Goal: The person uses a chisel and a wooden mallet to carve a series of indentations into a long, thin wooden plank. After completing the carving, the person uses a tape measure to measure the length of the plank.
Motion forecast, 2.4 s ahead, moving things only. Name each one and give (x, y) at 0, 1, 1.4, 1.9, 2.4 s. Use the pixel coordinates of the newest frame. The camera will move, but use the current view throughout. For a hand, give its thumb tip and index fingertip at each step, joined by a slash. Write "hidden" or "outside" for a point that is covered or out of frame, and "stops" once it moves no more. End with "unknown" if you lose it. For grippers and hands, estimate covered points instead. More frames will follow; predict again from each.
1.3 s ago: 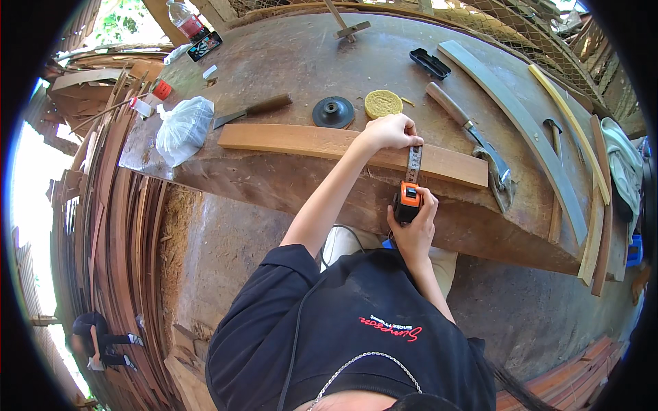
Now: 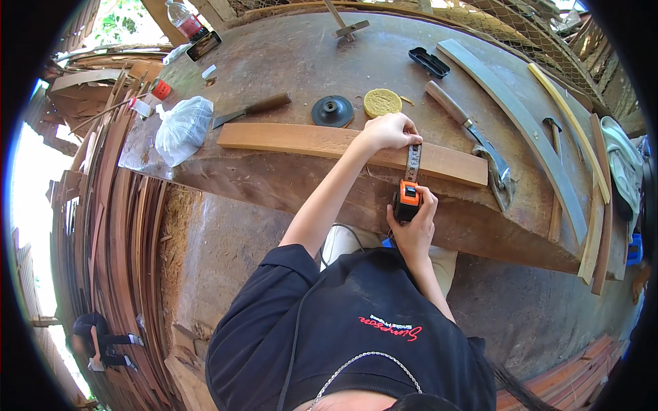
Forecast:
orange and black tape measure: (407, 200) (411, 197) (473, 179) (474, 141) (471, 134)
left hand: (419, 142)/(412, 138) (421, 131)/(417, 134) (370, 138)/(360, 122) (370, 162)/(356, 126) (363, 162)/(356, 126)
right hand: (394, 207)/(422, 186) (395, 205)/(435, 185) (458, 183)/(495, 174) (466, 153)/(481, 134) (458, 156)/(476, 131)

